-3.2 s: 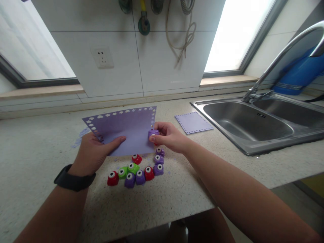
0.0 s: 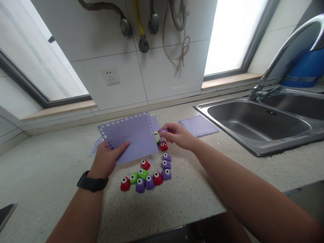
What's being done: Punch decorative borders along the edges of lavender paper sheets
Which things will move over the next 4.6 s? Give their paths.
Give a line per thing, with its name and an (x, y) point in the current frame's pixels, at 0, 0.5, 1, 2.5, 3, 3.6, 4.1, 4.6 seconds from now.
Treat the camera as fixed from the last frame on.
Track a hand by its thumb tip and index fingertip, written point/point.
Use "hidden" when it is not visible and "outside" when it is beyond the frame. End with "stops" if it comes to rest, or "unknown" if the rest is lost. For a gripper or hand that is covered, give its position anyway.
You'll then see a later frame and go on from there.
lavender paper sheet with punched border: (130, 138) (129, 134) (125, 132) hidden (133, 137) (141, 145) (142, 139) (138, 141)
purple craft punch: (163, 133) hidden hidden hidden (167, 146) stops
left hand: (128, 143)/(124, 134) (124, 138)/(122, 131) (120, 135)/(120, 129) unknown
right hand: (158, 134)/(160, 136) (163, 138)/(170, 143) (162, 140)/(167, 141) (162, 142)/(166, 144) (161, 137)/(161, 138) (163, 131)/(155, 131) (159, 136)/(159, 126) (156, 138)/(159, 124)

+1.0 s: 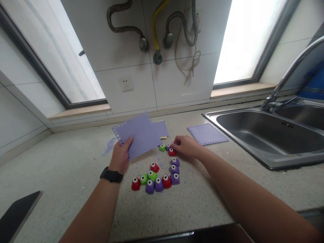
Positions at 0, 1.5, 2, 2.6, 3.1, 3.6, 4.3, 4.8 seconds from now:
lavender paper sheet with punched border: (138, 135) hidden (146, 140) (153, 148) (154, 143) (150, 144) (138, 146) (143, 145)
red craft punch: (172, 152) (172, 152) (172, 152) hidden hidden hidden (169, 155) (167, 147)
right hand: (171, 145)/(175, 146) (171, 148)/(174, 149) (171, 143)/(170, 143) (173, 137)/(166, 136) (169, 141)/(169, 131) (167, 142)/(170, 130) (167, 156)/(173, 152) (167, 146)/(169, 145)

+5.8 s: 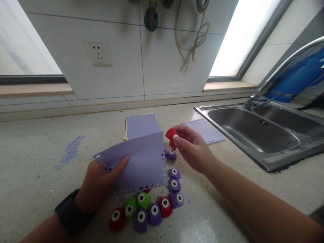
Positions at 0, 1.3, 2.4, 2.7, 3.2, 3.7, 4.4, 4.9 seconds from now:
lavender paper sheet with punched border: (137, 164) (139, 165) (136, 163) (136, 163) (140, 170) stops
red craft punch: (172, 135) (177, 140) (168, 143) (166, 144) (168, 147) (167, 149) stops
left hand: (129, 156)/(129, 155) (128, 157)/(130, 158) (129, 158)/(129, 154) (129, 153)/(128, 147) (136, 163)/(138, 157) (136, 167)/(137, 158) stops
right hand: (173, 138)/(172, 132) (174, 154)/(181, 133) (168, 144)/(164, 142) (166, 142)/(163, 144) (167, 147)/(166, 151) (164, 149)/(165, 155) stops

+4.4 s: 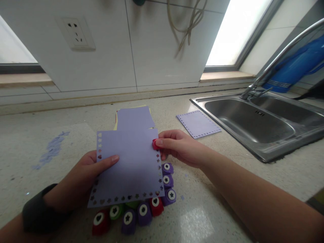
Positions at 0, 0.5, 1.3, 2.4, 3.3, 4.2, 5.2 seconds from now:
red craft punch: (156, 144) (156, 144) (156, 144) (156, 144) (156, 147) (160, 149) (161, 151)
right hand: (154, 143)/(156, 149) (154, 143)/(155, 149) (154, 143)/(155, 149) (154, 143)/(155, 149) (152, 146)/(158, 151) (153, 158)/(164, 150) (154, 164)/(165, 151)

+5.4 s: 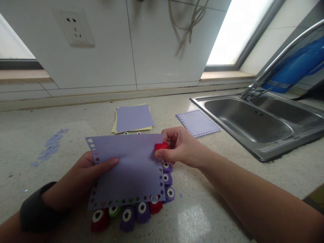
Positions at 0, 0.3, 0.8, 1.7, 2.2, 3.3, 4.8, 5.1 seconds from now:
lavender paper sheet with punched border: (127, 169) (128, 167) (126, 160) (102, 168) (124, 139) (123, 125) (115, 119) (115, 117)
red craft punch: (161, 148) (161, 142) (161, 131) (154, 149) (150, 160) stops
left hand: (122, 160)/(126, 152) (122, 162)/(127, 154) (118, 155)/(123, 147) (88, 159)/(92, 144) (71, 122)/(83, 115) (112, 146)/(116, 139) (109, 139)/(110, 140) (108, 139)/(110, 140)
right hand: (154, 161)/(164, 150) (156, 146)/(163, 146) (159, 130)/(157, 132) (147, 158)/(147, 156) (160, 136)/(159, 139) (162, 128)/(157, 128) (147, 145)/(142, 142) (148, 146)/(144, 141)

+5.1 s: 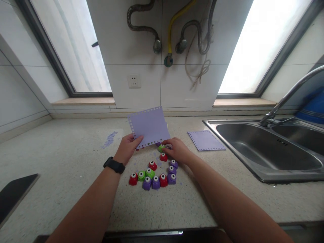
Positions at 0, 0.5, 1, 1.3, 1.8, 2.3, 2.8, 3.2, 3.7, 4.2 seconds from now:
lavender paper sheet with punched border: (149, 127) (146, 125) (147, 127) (148, 128) (149, 132) (151, 134) (148, 133) (133, 122) (133, 132) (132, 130)
green craft punch: (161, 148) (176, 132) (182, 129) (184, 129) (181, 132) (180, 133) (180, 133) (187, 134) (187, 139) (186, 140)
left hand: (145, 137)/(144, 139) (142, 136)/(141, 136) (142, 138)/(141, 139) (143, 138)/(141, 141) (143, 140)/(141, 143) (145, 141)/(142, 146) (143, 139)/(141, 141) (141, 135)/(138, 134) (142, 137)/(140, 138) (142, 136)/(139, 137)
right hand: (163, 148)/(162, 145) (177, 131)/(178, 129) (181, 133)/(183, 125) (178, 136)/(182, 125) (174, 141)/(181, 129) (173, 141)/(180, 129) (173, 142)/(180, 130) (174, 146)/(185, 131) (171, 154)/(184, 136) (170, 153)/(183, 138)

